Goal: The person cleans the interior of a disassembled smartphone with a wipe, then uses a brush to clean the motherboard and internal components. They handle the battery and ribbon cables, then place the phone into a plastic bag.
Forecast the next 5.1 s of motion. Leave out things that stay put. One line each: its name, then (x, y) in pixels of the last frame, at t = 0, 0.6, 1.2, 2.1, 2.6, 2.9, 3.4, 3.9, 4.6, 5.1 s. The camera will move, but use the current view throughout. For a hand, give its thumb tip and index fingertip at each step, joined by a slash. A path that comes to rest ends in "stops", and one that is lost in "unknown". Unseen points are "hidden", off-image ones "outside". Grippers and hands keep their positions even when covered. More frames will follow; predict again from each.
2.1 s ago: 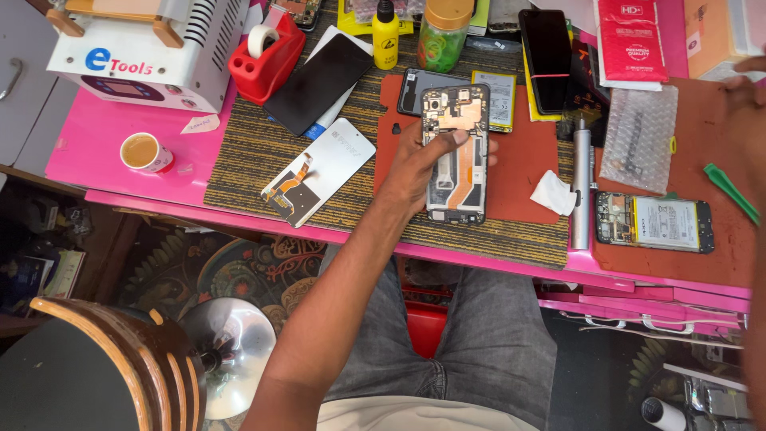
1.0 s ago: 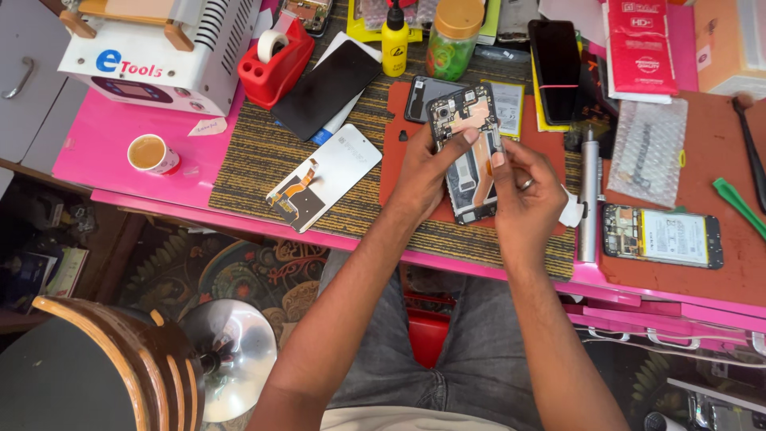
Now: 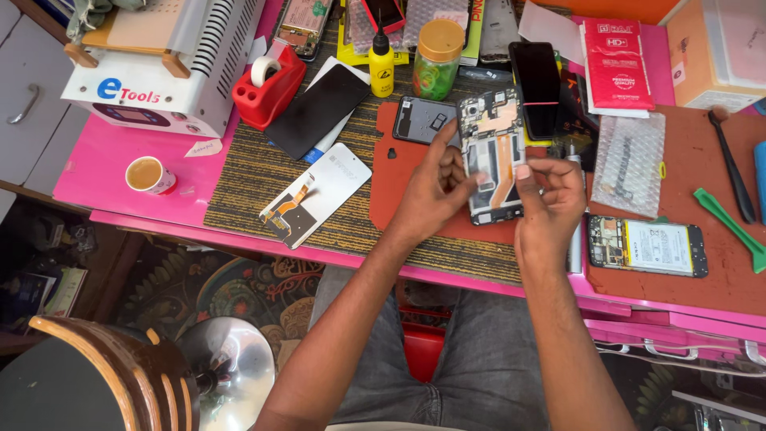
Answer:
opened smartphone chassis with copper shield: (494, 156) (497, 159) (520, 149) (532, 151) (558, 153) (554, 152) (552, 152) (550, 152) (528, 162) (528, 163)
yellow-edged phone battery: (487, 123) (487, 123) (487, 123) (487, 123) (487, 123) (496, 125) (498, 128) (498, 127) (541, 160) (540, 191)
left hand: (483, 178)/(456, 117) (466, 177)/(452, 114) (475, 167)/(470, 160) (502, 184)/(487, 163) (490, 178)/(493, 141) (480, 153)/(487, 146) (480, 165)/(485, 152) (477, 161)/(488, 142) (491, 116)/(507, 112) (528, 149)/(548, 142)
right hand: (519, 169)/(535, 164) (518, 171)/(542, 151) (513, 174)/(541, 147) (536, 169)/(553, 154) (572, 169)/(590, 152) (572, 167)/(588, 150) (569, 166)/(588, 148) (567, 166)/(583, 148) (558, 161)/(552, 136) (541, 167)/(544, 132)

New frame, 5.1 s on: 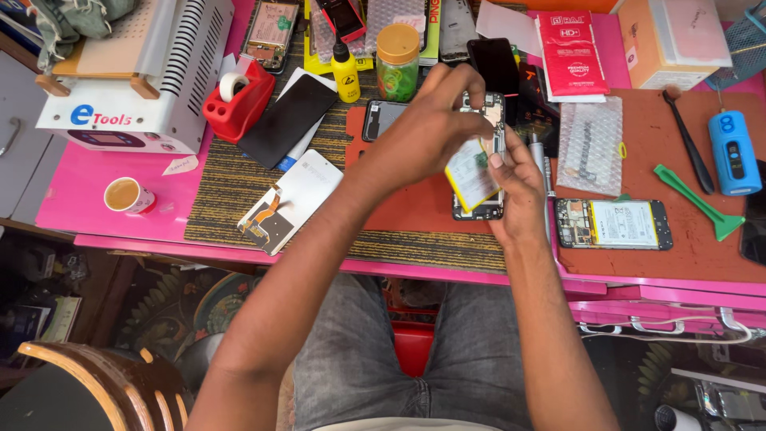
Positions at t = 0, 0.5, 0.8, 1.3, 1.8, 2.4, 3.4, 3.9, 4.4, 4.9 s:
opened smartphone chassis with copper shield: (482, 153) (484, 147) (475, 150) (508, 144) (502, 150) (499, 151) (463, 174) (456, 171) stops
yellow-edged phone battery: (472, 175) (472, 166) (474, 166) (501, 157) (495, 161) (491, 161) (456, 182) stops
dark grey phone back cover: (385, 120) (385, 120) (385, 120) (385, 120) (428, 133) (430, 141) (413, 147) (403, 157) (402, 164) (407, 179)
left hand: (473, 139)/(489, 131) (459, 143)/(451, 129) (469, 142)/(458, 122) (407, 161)/(415, 102) (406, 155)/(416, 112) (417, 173)/(401, 130) (422, 172)/(388, 137) (427, 173)/(380, 149) (386, 145)/(375, 141) (433, 132)/(437, 133)
right hand: (492, 156)/(496, 123) (496, 152)/(504, 113) (477, 158)/(496, 115) (506, 157)/(542, 124) (512, 159)/(541, 133) (505, 157)/(552, 125) (485, 159)/(514, 128) (479, 164)/(489, 137) (486, 162)/(493, 139) (484, 166)/(490, 143)

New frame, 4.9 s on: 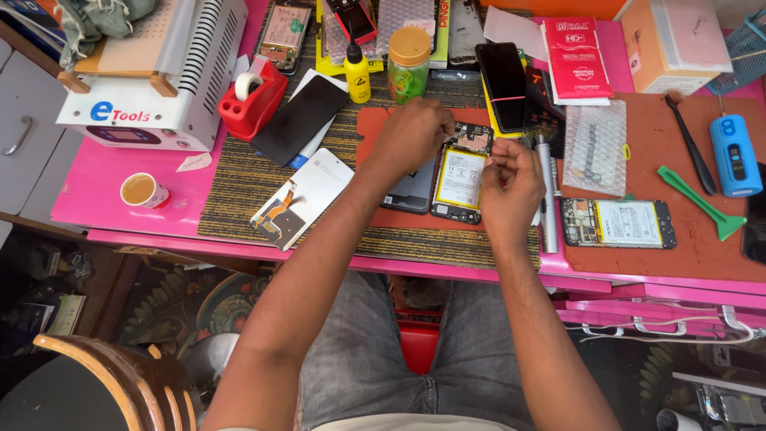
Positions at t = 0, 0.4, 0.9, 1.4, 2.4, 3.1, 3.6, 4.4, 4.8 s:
left hand: (442, 131)/(446, 133) (446, 127)/(446, 130) (445, 129)/(452, 132) (446, 128)/(452, 129) (455, 123)/(455, 125) stops

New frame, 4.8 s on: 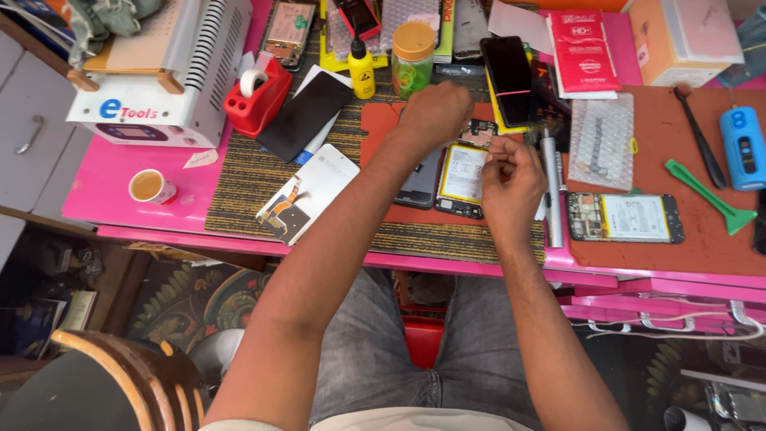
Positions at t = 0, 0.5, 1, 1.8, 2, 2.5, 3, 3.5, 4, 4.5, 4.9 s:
crumpled white wipe: (540, 211) (540, 211) (540, 211) (540, 211) (540, 211) (540, 211) (540, 211) (540, 211) (540, 211) (540, 211) (655, 185)
left hand: (460, 116)/(459, 117) (457, 119)/(460, 116) (455, 122)/(457, 117) (430, 118)/(447, 119) (408, 136)/(415, 133) (412, 108)/(412, 104) (405, 109)/(404, 109) (403, 109)/(403, 110) (406, 110)/(405, 111) (407, 114)/(409, 112) (402, 115)/(402, 114)
right hand: (492, 160)/(494, 142) (491, 159)/(493, 143) (491, 160)/(493, 145) (492, 160)/(493, 143) (491, 159)/(492, 142) (492, 161)/(496, 140) (488, 161)/(495, 142) (486, 160)/(495, 143) (486, 161)/(492, 144) (483, 159)/(489, 141) (700, 141)/(703, 126)

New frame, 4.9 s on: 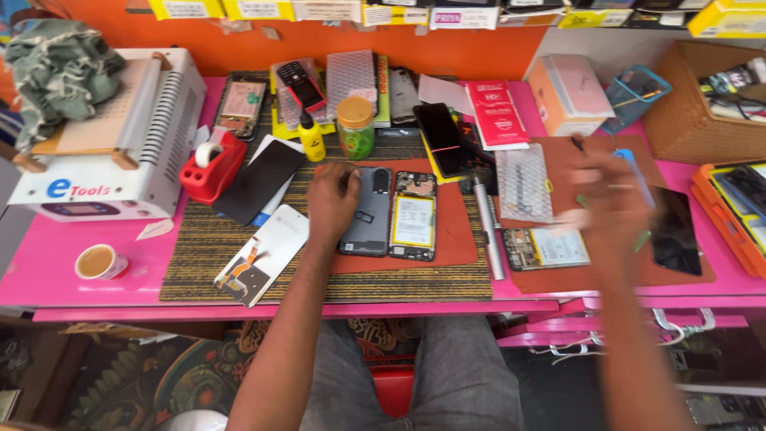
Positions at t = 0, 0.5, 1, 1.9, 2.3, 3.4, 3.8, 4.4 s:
crumpled white wipe: (572, 219) (560, 227) (573, 227) (466, 230) stops
blue-edged smartphone with black screen: (749, 192) (749, 192) (749, 192) (749, 192) (749, 192) outside (759, 205) (743, 183)
right hand: (593, 182)/(594, 170) (590, 116)/(571, 104) (585, 231)/(583, 211) (745, 240)/(765, 229) (724, 236)/(743, 227) (729, 227)/outside (716, 227)/(758, 221) (697, 211)/(753, 200)

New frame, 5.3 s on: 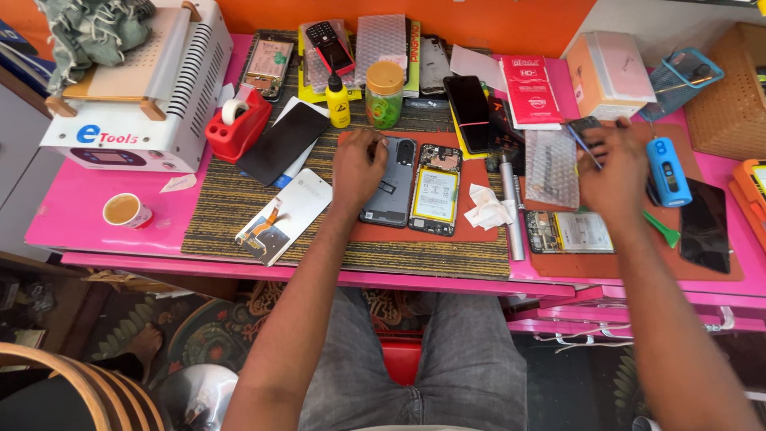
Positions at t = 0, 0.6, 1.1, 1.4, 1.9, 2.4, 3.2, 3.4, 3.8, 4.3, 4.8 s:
blue-edged smartphone with black screen: (590, 141) (606, 150) stops
holographic plastic bag: hidden hidden hidden (187, 289) (187, 289) (384, 195) (421, 142) (419, 111) (437, 110) (393, 146) (382, 145)
left hand: (383, 144)/(382, 143) (380, 143)/(380, 140) (378, 142)/(379, 138) (376, 137)/(378, 135) (324, 146)/(333, 139) (337, 249)/(307, 204) (428, 118)/(404, 98) (452, 131)/(417, 139) (427, 121)/(425, 122) (349, 151)/(338, 131) (334, 149)/(304, 105)
right hand: (579, 152)/(588, 139) (459, 181)/(467, 183) (466, 183)/(469, 174) (467, 182)/(471, 176) (302, 321)/(304, 245) (423, 230)/(439, 176) (438, 155)/(443, 146) (433, 150)/(443, 149) (430, 146)/(438, 142) (428, 172)/(429, 156) (422, 171)/(426, 157)

